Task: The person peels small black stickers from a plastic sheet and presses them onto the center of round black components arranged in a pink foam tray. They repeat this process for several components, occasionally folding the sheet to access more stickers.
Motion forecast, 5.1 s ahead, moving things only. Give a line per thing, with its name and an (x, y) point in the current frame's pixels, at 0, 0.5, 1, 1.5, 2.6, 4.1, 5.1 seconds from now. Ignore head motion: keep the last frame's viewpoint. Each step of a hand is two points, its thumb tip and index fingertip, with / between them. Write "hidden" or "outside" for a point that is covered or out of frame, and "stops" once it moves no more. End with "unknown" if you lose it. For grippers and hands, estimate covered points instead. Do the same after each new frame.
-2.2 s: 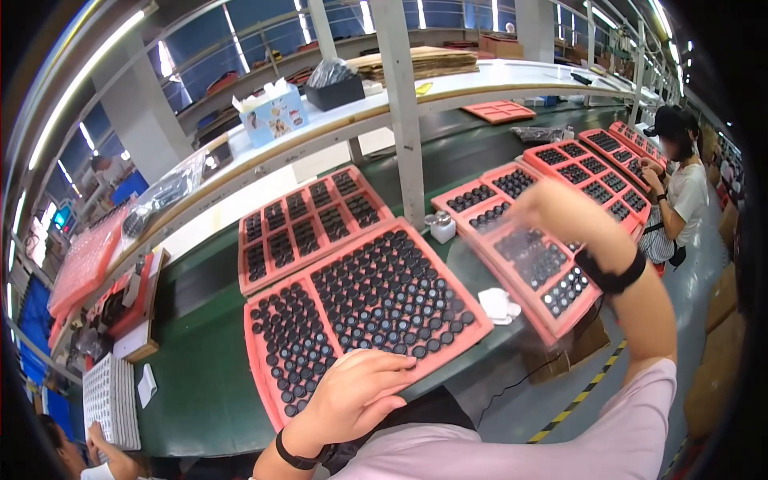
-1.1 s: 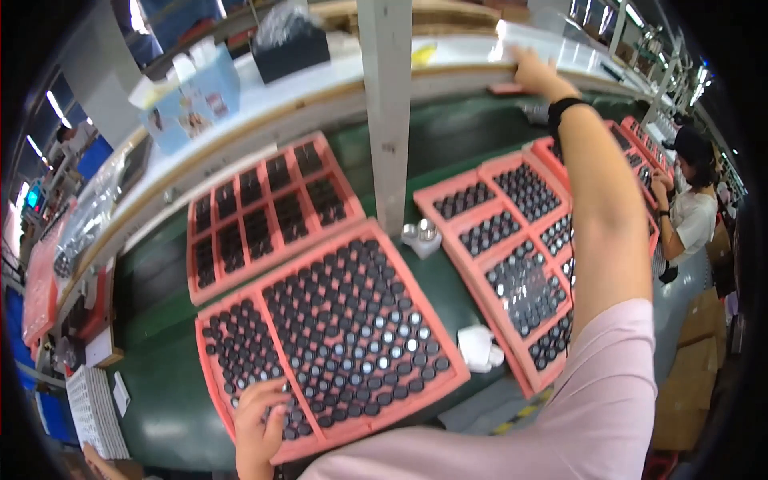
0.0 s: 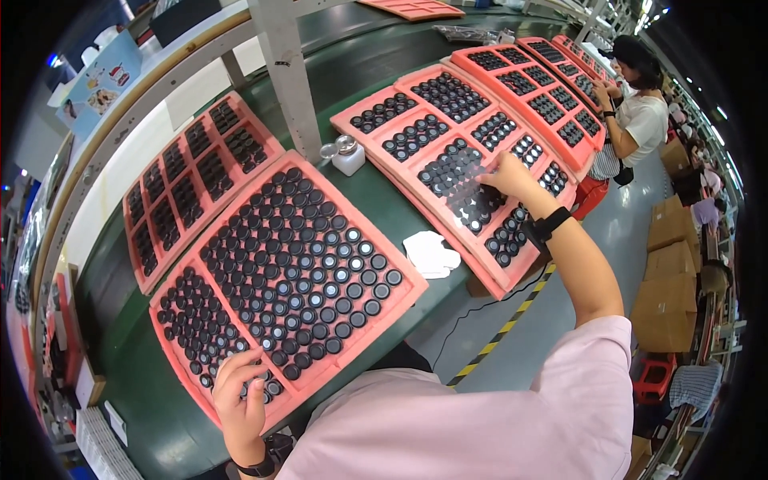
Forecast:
clear sheet of black stickers: (466, 192) (447, 202) (259, 367) (248, 386) (249, 398) (275, 431) (275, 434)
left hand: (263, 377)/(261, 369) (278, 388)/(275, 378) (265, 431)/(250, 402) (268, 432)/(262, 427) (263, 426)/(247, 410) (285, 434)/(268, 427) (288, 437)/(273, 427)
right hand: (476, 179)/(492, 170) (491, 185)/(477, 166) (294, 344)/(276, 318) (270, 370)/(253, 348) (278, 414)/(244, 397) (290, 429)/(275, 420) (294, 427)/(281, 423)

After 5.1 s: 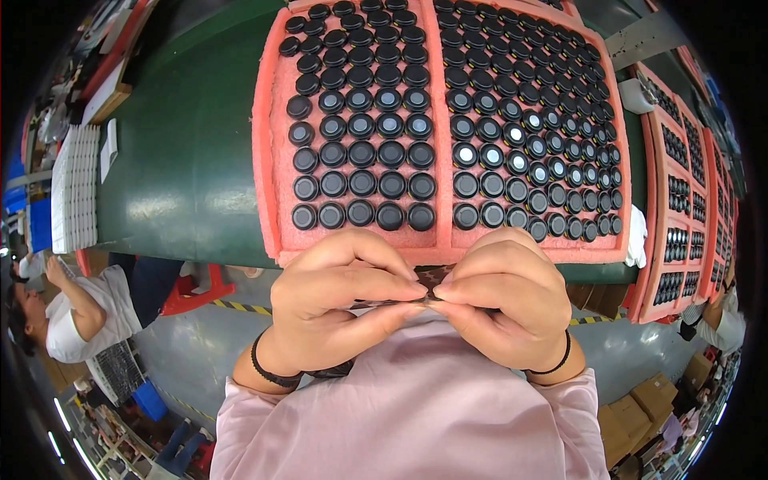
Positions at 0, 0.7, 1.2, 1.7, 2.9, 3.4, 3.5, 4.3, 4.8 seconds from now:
clear sheet of black stickers: (414, 300) (416, 343) (409, 303) (437, 276) (440, 296) (439, 296) (441, 296) (445, 291) (473, 269)
left hand: (416, 312)/(412, 284) (383, 396)/(396, 371) (384, 311)/(392, 264) (406, 288)/(410, 259) (421, 306)/(428, 287) (423, 306)/(425, 285) (424, 305)/(429, 284) (425, 301)/(430, 280) (443, 294)/(443, 263)
right hand: (436, 302)/(443, 289) (466, 355)/(469, 353) (480, 294)/(485, 283) (483, 263)/(493, 234) (441, 312)/(448, 300) (439, 312)/(449, 299) (442, 313)/(452, 300) (449, 312)/(455, 295) (490, 301)/(503, 279)

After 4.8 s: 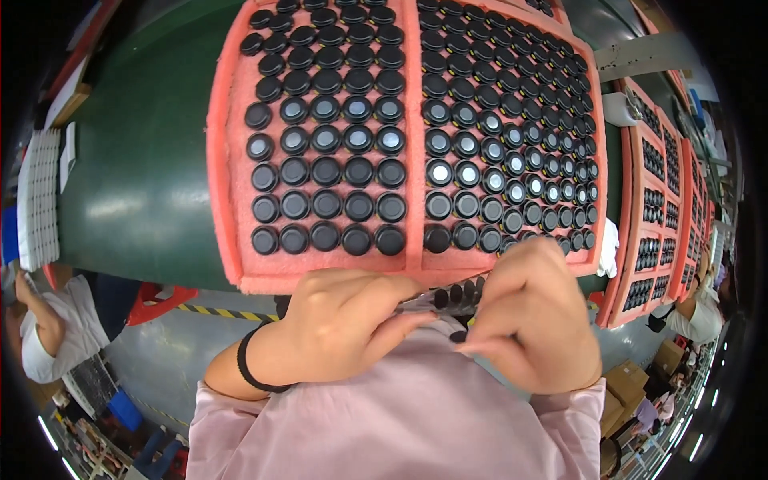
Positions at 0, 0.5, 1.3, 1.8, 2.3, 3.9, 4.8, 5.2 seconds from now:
clear sheet of black stickers: (446, 296) (476, 272) (475, 271) (478, 273) (480, 276) (492, 252) (521, 259) (516, 255)
small round black sticker: (457, 337) (442, 176) stops
left hand: (414, 321)/(415, 293) (441, 300)/(445, 255) (439, 298)/(436, 253) unknown
right hand: (466, 336)/(481, 319) (459, 184)/(464, 175) (460, 186)/(463, 177) (459, 184)/(462, 175) (478, 192)/(484, 173) (499, 250)/(506, 225) (497, 190)/(502, 181) (487, 187)/(488, 179)

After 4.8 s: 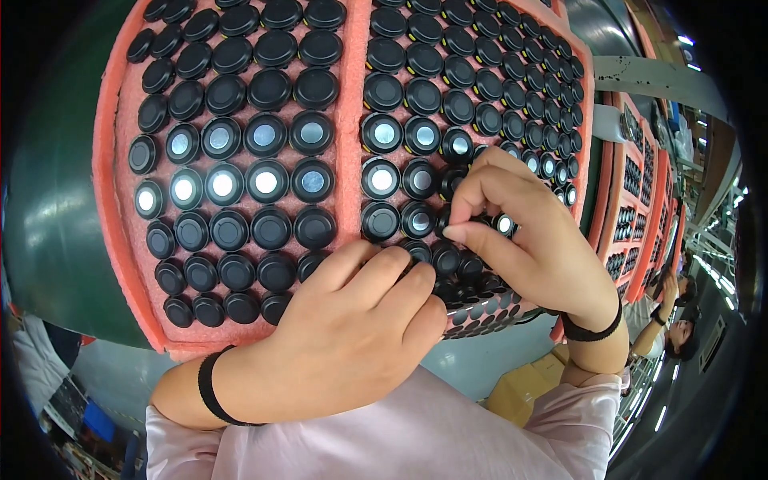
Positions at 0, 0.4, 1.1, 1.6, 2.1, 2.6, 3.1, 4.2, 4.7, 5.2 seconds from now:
clear sheet of black stickers: (478, 317) (472, 308) (469, 309) (470, 307) (469, 307) (467, 315) (446, 318) (444, 312) (468, 323) (480, 357)
small round black sticker: (443, 230) (422, 220) (417, 219) stops
small round black sticker: hidden hidden hidden hidden hidden hidden hidden hidden (484, 305) (452, 226)
left hand: (415, 334)/(411, 314) (406, 325)/(396, 310) (401, 319)/(394, 308) (403, 318)/(396, 307) (407, 329)/(411, 306) (415, 334)/(421, 301) (408, 324)/(415, 295) (414, 320)/(414, 293) (420, 349)/(422, 309) (429, 367)/(426, 331)
right hand: (456, 233)/(463, 224) (442, 221)/(445, 213) (438, 219)/(441, 209) (439, 215)/(447, 205) (469, 330)/(477, 290) (451, 329)/(463, 298) (449, 311)/(458, 295) (448, 302)/(454, 291) (481, 302)/(492, 287) (463, 228)/(472, 224)

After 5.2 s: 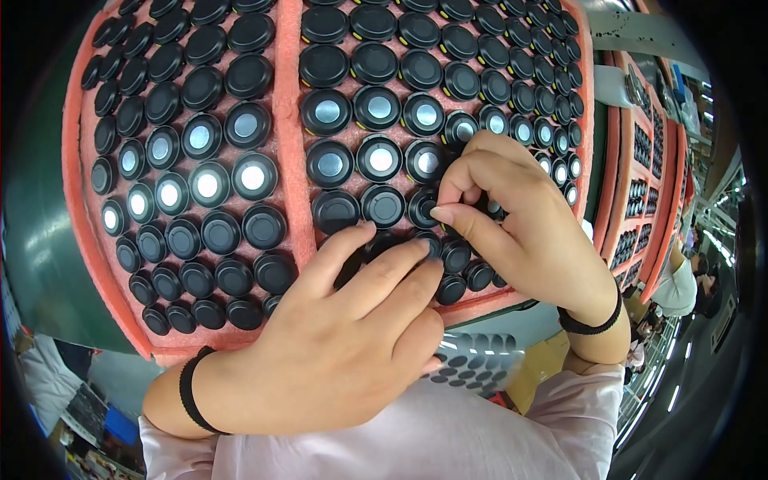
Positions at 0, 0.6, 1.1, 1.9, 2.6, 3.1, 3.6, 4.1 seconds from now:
clear sheet of black stickers: (470, 360) (458, 336) (468, 325) (485, 305) (477, 294) (475, 294) (471, 295) (501, 330)
left hand: (414, 369)/(406, 332) (407, 344)/(395, 313) unknown
right hand: (448, 212)/(456, 206) (447, 209)/(452, 199) (447, 201)/(454, 194) (489, 324)/(497, 285) (490, 292)/(503, 277) (485, 288)/(500, 272) (489, 287)/(501, 275) (484, 233)/(496, 225)

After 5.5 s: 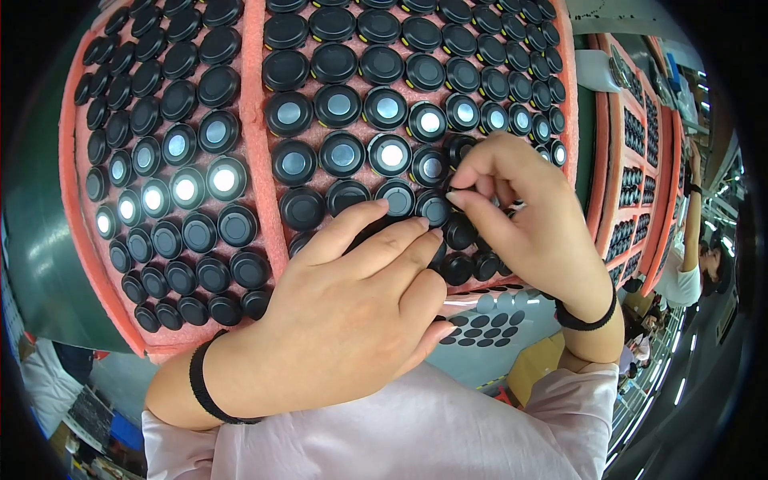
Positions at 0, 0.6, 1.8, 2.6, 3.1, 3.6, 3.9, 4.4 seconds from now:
clear sheet of black stickers: (480, 319) (463, 295) (454, 288) (450, 287) (488, 354) (471, 310) stops
small round black sticker: hidden hidden hidden (453, 298) (471, 199) (461, 196) stops
left hand: (426, 330)/(411, 299) (424, 326)/(422, 288) (415, 306)/(413, 278) (413, 307)/(410, 277) (430, 373)/(433, 331) (417, 322)/(419, 286) stops
right hand: (460, 203)/(470, 186) (476, 314)/(475, 272) (456, 297)/(475, 268) (471, 295)/(481, 271) (483, 205)/(490, 197) (476, 200)/(484, 194) (476, 199)/(483, 191) (477, 195)/(482, 181)

